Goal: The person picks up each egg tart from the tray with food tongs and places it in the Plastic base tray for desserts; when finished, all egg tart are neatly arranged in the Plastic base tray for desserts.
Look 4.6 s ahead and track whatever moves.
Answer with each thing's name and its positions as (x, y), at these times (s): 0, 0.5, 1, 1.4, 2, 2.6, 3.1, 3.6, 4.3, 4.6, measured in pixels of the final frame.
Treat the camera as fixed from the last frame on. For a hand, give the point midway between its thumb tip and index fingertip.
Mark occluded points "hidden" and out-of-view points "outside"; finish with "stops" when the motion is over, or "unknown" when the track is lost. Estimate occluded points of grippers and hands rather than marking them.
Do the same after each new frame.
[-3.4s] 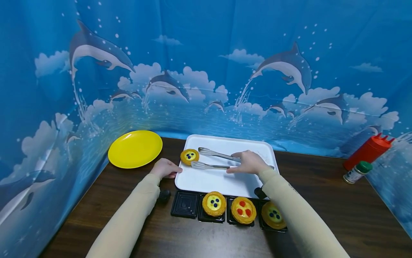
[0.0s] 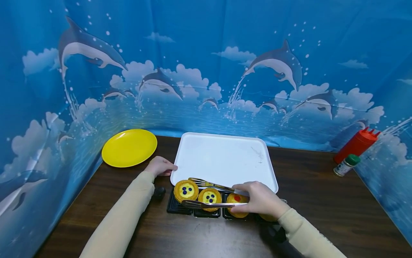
metal food tongs: (233, 198) (230, 201) (230, 201) (229, 202) (233, 199) (251, 199) (270, 201) (287, 201) (299, 194) (304, 185)
egg tart with blueberries: (186, 191) (183, 196) (183, 197) stops
right hand: (226, 200) (223, 203) (222, 203) (222, 202) (225, 201) (242, 200) (262, 201) (283, 204) (299, 199) (305, 192)

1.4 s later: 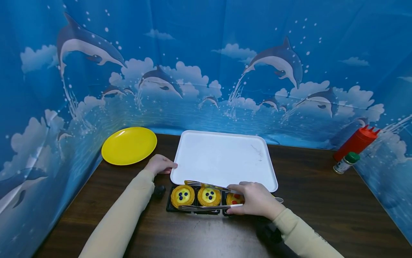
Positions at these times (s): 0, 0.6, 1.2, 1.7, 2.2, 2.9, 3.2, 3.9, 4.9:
metal food tongs: (229, 199) (233, 197) (251, 197) (270, 198) (287, 199) (299, 192) (304, 183) (301, 172) (298, 168)
right hand: (222, 200) (225, 199) (242, 198) (262, 198) (283, 201) (299, 197) (305, 189) (301, 180) (296, 178)

